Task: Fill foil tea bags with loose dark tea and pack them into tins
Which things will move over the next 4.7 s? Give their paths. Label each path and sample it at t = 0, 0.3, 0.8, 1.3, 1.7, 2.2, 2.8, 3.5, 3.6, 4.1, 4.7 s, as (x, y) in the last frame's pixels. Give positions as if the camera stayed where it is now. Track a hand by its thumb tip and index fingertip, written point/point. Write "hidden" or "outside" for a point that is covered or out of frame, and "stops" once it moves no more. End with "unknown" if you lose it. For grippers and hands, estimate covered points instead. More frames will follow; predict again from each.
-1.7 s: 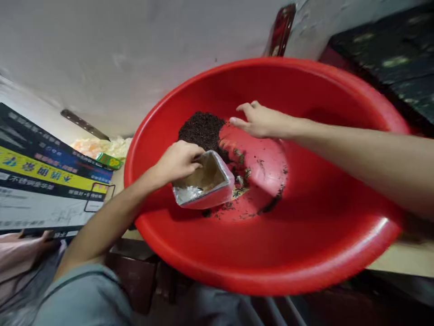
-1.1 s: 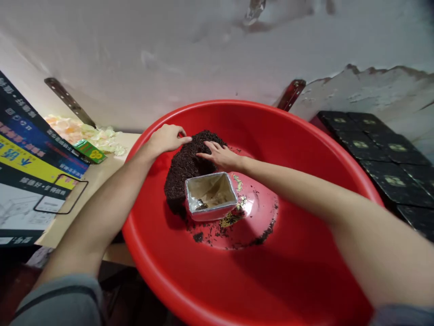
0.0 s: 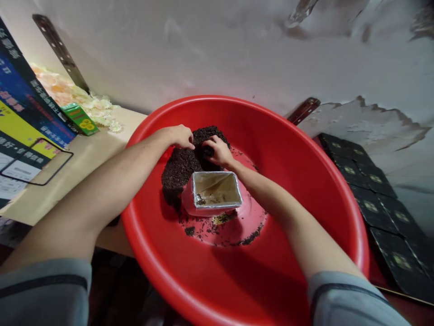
loose dark tea leaves: (207, 151) (225, 145) (225, 175) (216, 185) (191, 159) (191, 159) (191, 159) (201, 141) (211, 135) (206, 180) (207, 183)
left hand: (192, 149)/(192, 147) (192, 152)/(191, 147) (189, 150)/(189, 148) (191, 151)/(190, 147) (192, 147)/(190, 137) (187, 148)/(189, 136) (189, 152)/(196, 145) (182, 150)/(189, 143) (181, 148)/(189, 141) (208, 161)/(209, 168) (226, 166)/(216, 171)
right hand: (205, 156)/(202, 146) (217, 156)/(210, 142) (218, 189)/(205, 180) (205, 186)/(199, 181) (212, 191)/(190, 162) (205, 175)/(191, 159) (191, 163)/(178, 151) (199, 148)/(194, 135) (205, 145)/(201, 131) (203, 203)/(195, 193) (205, 199)/(199, 192)

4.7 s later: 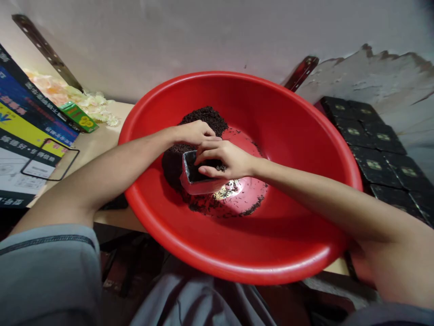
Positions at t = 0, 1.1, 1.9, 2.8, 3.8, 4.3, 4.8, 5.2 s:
red foil tea bag: (202, 176) (202, 176) (206, 171) (209, 189) stops
loose dark tea leaves: (207, 165) (194, 138) (194, 138) (194, 138) (207, 129) (237, 128) (238, 151) (192, 139)
left hand: (219, 142)/(210, 149) (207, 144)/(196, 151) (206, 152)/(215, 155) (188, 127)/(177, 135) (188, 130)/(186, 136) (208, 133)/(202, 143) unknown
right hand: (198, 171)/(194, 168) (220, 147)/(195, 143) (266, 143)/(264, 152) (210, 165)/(223, 135) (203, 134)/(203, 124) (210, 137)/(218, 122) (206, 163)/(216, 151) (195, 178)/(201, 168)

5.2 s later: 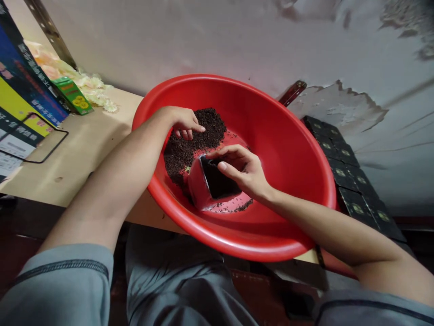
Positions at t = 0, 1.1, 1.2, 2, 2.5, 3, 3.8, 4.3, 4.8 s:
loose dark tea leaves: (197, 138) (197, 138) (197, 138) (197, 138) (197, 138) (224, 110) (245, 156) (248, 166) (198, 135)
left hand: (203, 132)/(198, 133) (185, 131)/(190, 130) (188, 130)/(192, 130) (193, 132)/(198, 129) (184, 132)/(189, 130) (184, 135)/(186, 131) (182, 133)/(185, 133) unknown
right hand: (217, 164)/(217, 157) (206, 150)/(220, 124) (200, 151)/(213, 127) (200, 134)/(203, 120) (204, 129)/(204, 117) (212, 116)/(215, 106) (222, 162)/(225, 148) (222, 167)/(217, 164) (216, 166)/(210, 164)

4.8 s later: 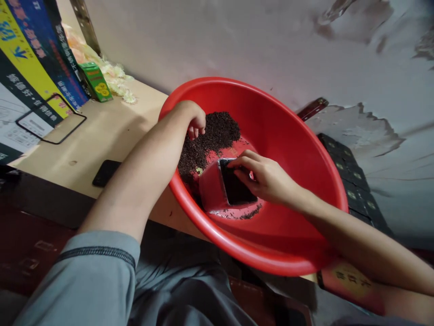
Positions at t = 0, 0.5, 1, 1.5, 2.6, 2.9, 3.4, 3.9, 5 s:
red foil tea bag: (226, 186) (226, 186) (226, 186) (226, 186) (226, 186) (229, 188) (229, 187) (233, 187) (235, 187)
loose dark tea leaves: (210, 138) (210, 138) (210, 138) (209, 128) (221, 130) stops
left hand: (205, 136)/(205, 135) (204, 126)/(208, 125) (206, 120)/(209, 115) (205, 121)/(208, 117) (234, 137)/(238, 133) (224, 185)/(226, 181) (220, 188)/(220, 186) (222, 190)/(219, 198) (226, 173)/(224, 182)
right hand: (235, 171)/(228, 168) (211, 166)/(214, 141) (187, 155)/(183, 139) (206, 132)/(204, 121) (249, 166)/(243, 162) (229, 173)/(242, 169) unknown

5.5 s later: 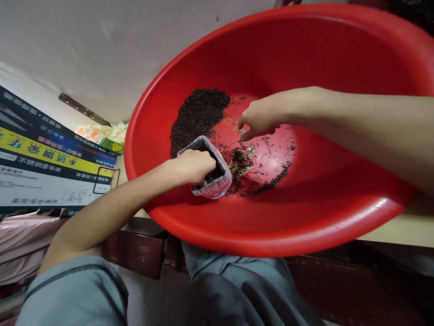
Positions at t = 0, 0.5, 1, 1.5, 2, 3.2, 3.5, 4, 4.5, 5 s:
red foil tea bag: (211, 170) (212, 171) (207, 166) (240, 112) (237, 111) (172, 138) (172, 138) (237, 114) (208, 123) (208, 123)
left hand: (199, 176)/(201, 176) (204, 173)/(206, 177) (205, 140)/(207, 145) (231, 100)/(231, 93) (242, 82)/(240, 78) (161, 83)/(164, 60) (162, 83)/(166, 62) (165, 91)/(169, 74) (163, 91)/(166, 75) (164, 90)/(170, 73)
right hand: (230, 133)/(250, 134) (242, 130)/(242, 125) (250, 93)/(233, 95) outside/(246, 26) (219, 109)/(211, 86) (173, 147)/(173, 137) (196, 88)/(208, 81) (264, 85)/(253, 83) (200, 168)/(183, 136) (182, 159)/(177, 148)

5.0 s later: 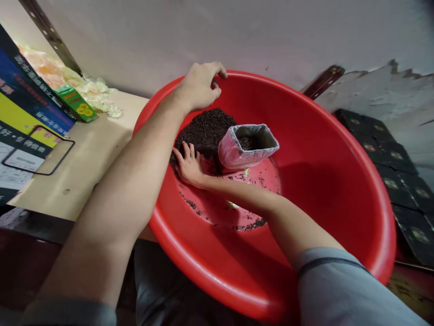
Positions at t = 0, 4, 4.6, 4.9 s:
loose dark tea leaves: (205, 133) (191, 131) (269, 120) (278, 120)
left hand: (212, 91)/(225, 80) (196, 82)/(201, 82) (192, 92)/(196, 90) (192, 94)/(197, 93)
right hand: (176, 164)/(174, 148) (184, 125)/(180, 127) (251, 114)/(261, 115) (264, 99)/(274, 111)

